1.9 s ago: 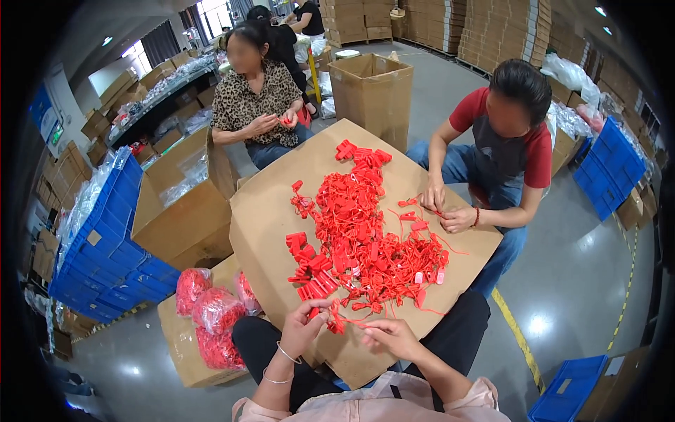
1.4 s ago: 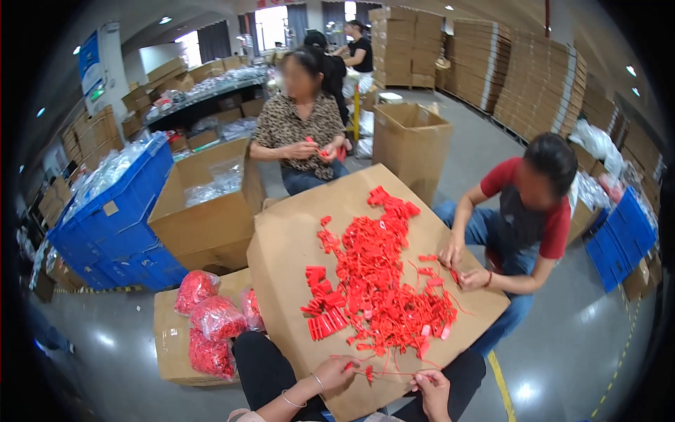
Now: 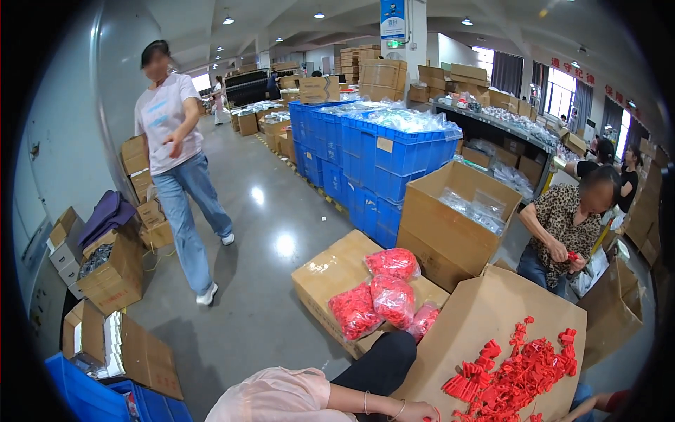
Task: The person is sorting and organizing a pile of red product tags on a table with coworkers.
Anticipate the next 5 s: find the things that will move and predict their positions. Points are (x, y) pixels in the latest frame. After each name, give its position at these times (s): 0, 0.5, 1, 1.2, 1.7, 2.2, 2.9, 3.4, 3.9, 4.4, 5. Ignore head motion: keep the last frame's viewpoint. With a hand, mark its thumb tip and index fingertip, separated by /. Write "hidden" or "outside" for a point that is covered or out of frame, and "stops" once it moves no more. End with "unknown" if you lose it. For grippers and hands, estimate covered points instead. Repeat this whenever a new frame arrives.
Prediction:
red tag bunch with string: (435, 417) (434, 416) (436, 417) outside outside outside outside outside outside outside outside

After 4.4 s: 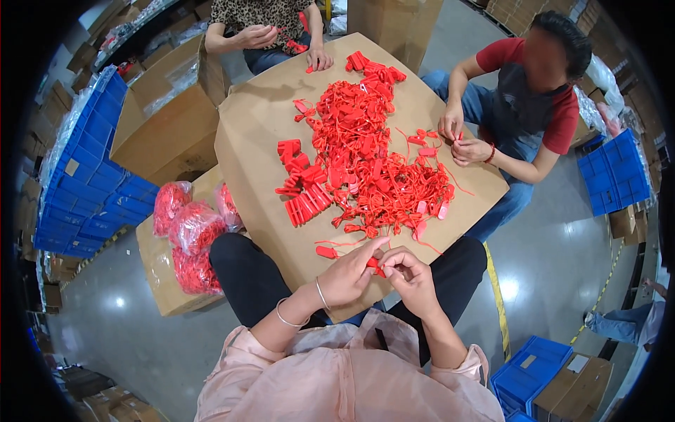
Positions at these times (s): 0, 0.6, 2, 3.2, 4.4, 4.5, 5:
red tag bunch with string: (376, 266) (383, 250) (354, 269) (358, 273) (351, 277) (351, 277) (356, 287)
left hand: (370, 270)/(384, 234) (364, 260)/(365, 264) (347, 251)/(352, 255) (354, 266)/(354, 263) (352, 269)/(354, 267) (353, 269)/(355, 268) (361, 275)/(363, 281)
right hand: (384, 271)/(385, 269) (417, 237)/(413, 237) (363, 260)/(364, 257) (362, 265)/(362, 263) stops

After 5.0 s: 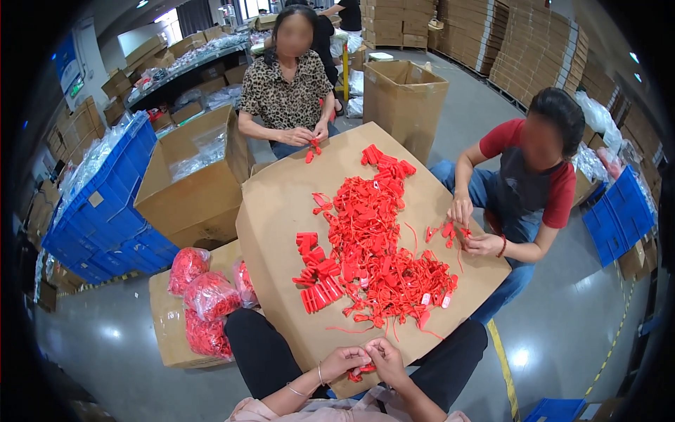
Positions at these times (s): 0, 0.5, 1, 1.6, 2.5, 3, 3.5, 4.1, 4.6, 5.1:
red tag bunch with string: (362, 369) (357, 355) (363, 371) (365, 351) (353, 335) (360, 325) (359, 322) (351, 332) (346, 328) (347, 351)
left hand: (367, 359)/(369, 364) (351, 340)/(355, 345) (365, 364)/(364, 370) (365, 353)/(368, 351) (342, 330)/(348, 331) (358, 328)/(359, 324) (355, 329)/(351, 318) (354, 342)/(352, 337) (341, 329)/(340, 329) (339, 347)/(335, 349)
right hand: (367, 349)/(365, 348) (371, 359)/(368, 351) (380, 369)/(374, 364) (386, 352)/(382, 346) (377, 336)/(371, 331) (369, 328)/(369, 318) (368, 325)/(369, 317) (358, 341)/(362, 327) (354, 344)/(358, 334) (367, 350)/(363, 340)

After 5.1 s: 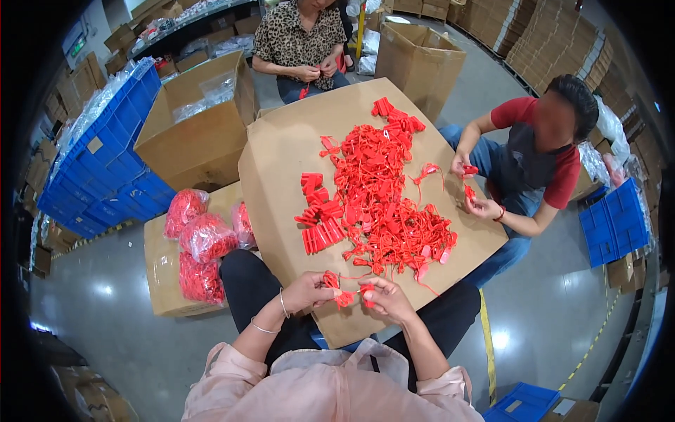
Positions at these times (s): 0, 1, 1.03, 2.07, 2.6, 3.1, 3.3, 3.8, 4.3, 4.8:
red tags on a cord: hidden hidden hidden hidden (306, 243) (302, 239) (296, 239) (316, 267) (346, 271) (343, 281)
left hand: (338, 289)/(333, 291) (352, 303)/(347, 299) (353, 303)/(349, 300) (319, 257)/(316, 253) (308, 238)/(307, 236) (304, 234)/(297, 234) (303, 234)/(295, 235) (326, 261)/(323, 257) (349, 269)/(355, 266) (328, 275)/(330, 275)
right hand: (364, 295)/(361, 285) (362, 298)/(359, 294) (363, 299)/(359, 296) (373, 284)/(363, 272) unknown

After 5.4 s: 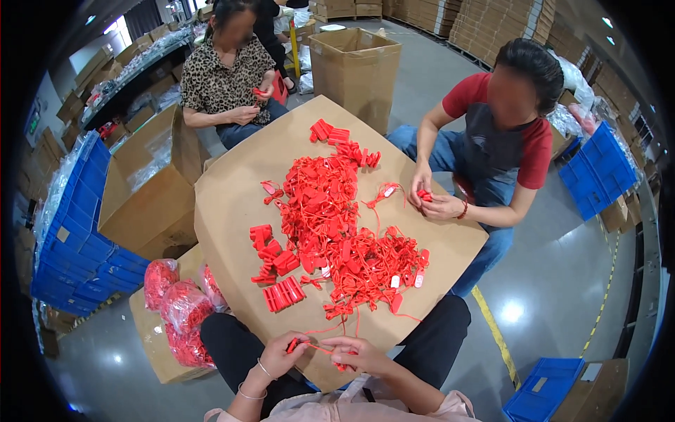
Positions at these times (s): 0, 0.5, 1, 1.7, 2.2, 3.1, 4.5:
red tags on a cord: (322, 349) (321, 333) (316, 333) (315, 332) (301, 338) (298, 332) (310, 330)
left hand: (307, 347)/(307, 341) (308, 337)/(307, 334) (306, 338)/(305, 334) (308, 337)/(307, 335) (302, 337)/(306, 340) (303, 336)/(307, 339) (301, 316)/(304, 320)
right hand: (333, 356)/(323, 344) (362, 326)/(358, 313) (323, 234)/(340, 206) (315, 235)/(329, 207) (311, 348)/(306, 336) (311, 349)/(310, 347) (318, 281)/(332, 252)

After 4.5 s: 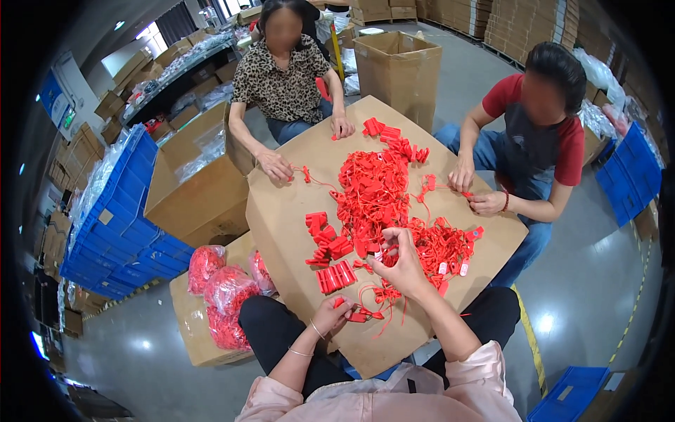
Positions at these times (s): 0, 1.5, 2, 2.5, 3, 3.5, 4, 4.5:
left hand: (349, 301)/(351, 306) (350, 304)/(352, 309) (351, 306)/(353, 311) (350, 309)/(349, 313) (342, 306)/(345, 305) (363, 330)/(364, 327) (354, 325)/(355, 324) (357, 325)/(357, 328)
right hand: (371, 263)/(385, 235) (398, 318)/(394, 321) (405, 321)/(398, 314) (404, 307)/(403, 297) (377, 323)/(373, 322) (371, 328)/(369, 327) stops

